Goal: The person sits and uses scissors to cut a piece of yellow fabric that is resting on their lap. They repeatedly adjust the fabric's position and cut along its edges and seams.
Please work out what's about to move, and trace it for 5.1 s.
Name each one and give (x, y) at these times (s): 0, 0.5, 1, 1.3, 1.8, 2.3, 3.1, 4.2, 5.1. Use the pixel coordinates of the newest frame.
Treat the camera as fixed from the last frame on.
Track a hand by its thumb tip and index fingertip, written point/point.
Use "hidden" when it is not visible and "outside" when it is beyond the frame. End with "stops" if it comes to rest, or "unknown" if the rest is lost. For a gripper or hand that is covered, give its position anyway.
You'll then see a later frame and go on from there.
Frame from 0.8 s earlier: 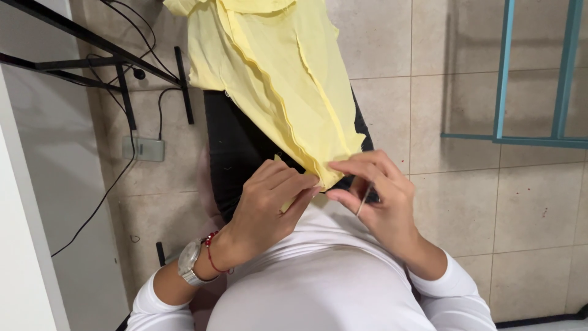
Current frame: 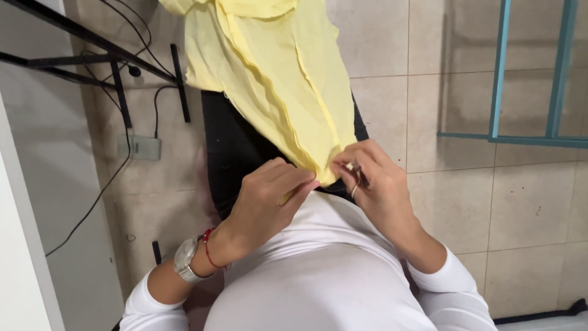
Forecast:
small metal scissors: (356, 179) (328, 204) (329, 203) (330, 199) (331, 206) (332, 204) (363, 179) (329, 205) (334, 205)
right hand: (337, 170)/(338, 169) (303, 220)/(320, 215) (303, 219)/(318, 216) (304, 216)/(320, 216) (306, 225)/(322, 224) (306, 221)/(322, 222) (322, 185)/(329, 182) (303, 221)/(320, 214) (307, 223)/(323, 219)

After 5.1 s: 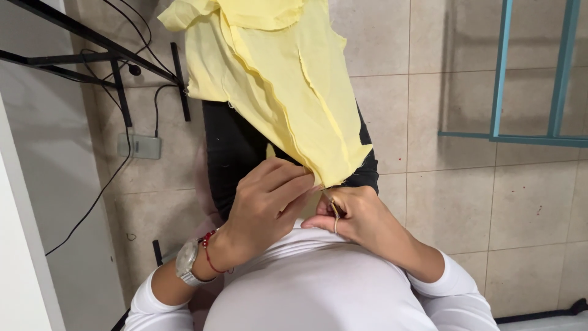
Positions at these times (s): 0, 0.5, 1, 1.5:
yellow fabric garment: (280, 83) (279, 86) (276, 85) (267, 87)
small metal scissors: (334, 207) (367, 199) (364, 181) (355, 146)
left hand: (315, 182)/(314, 188) (314, 181)/(315, 183) (298, 188)/(302, 189) (229, 127)/(250, 139)
right hand: (306, 225)/(322, 220) (316, 211)/(323, 191) (329, 175)/(331, 177) (337, 141)/(334, 116)

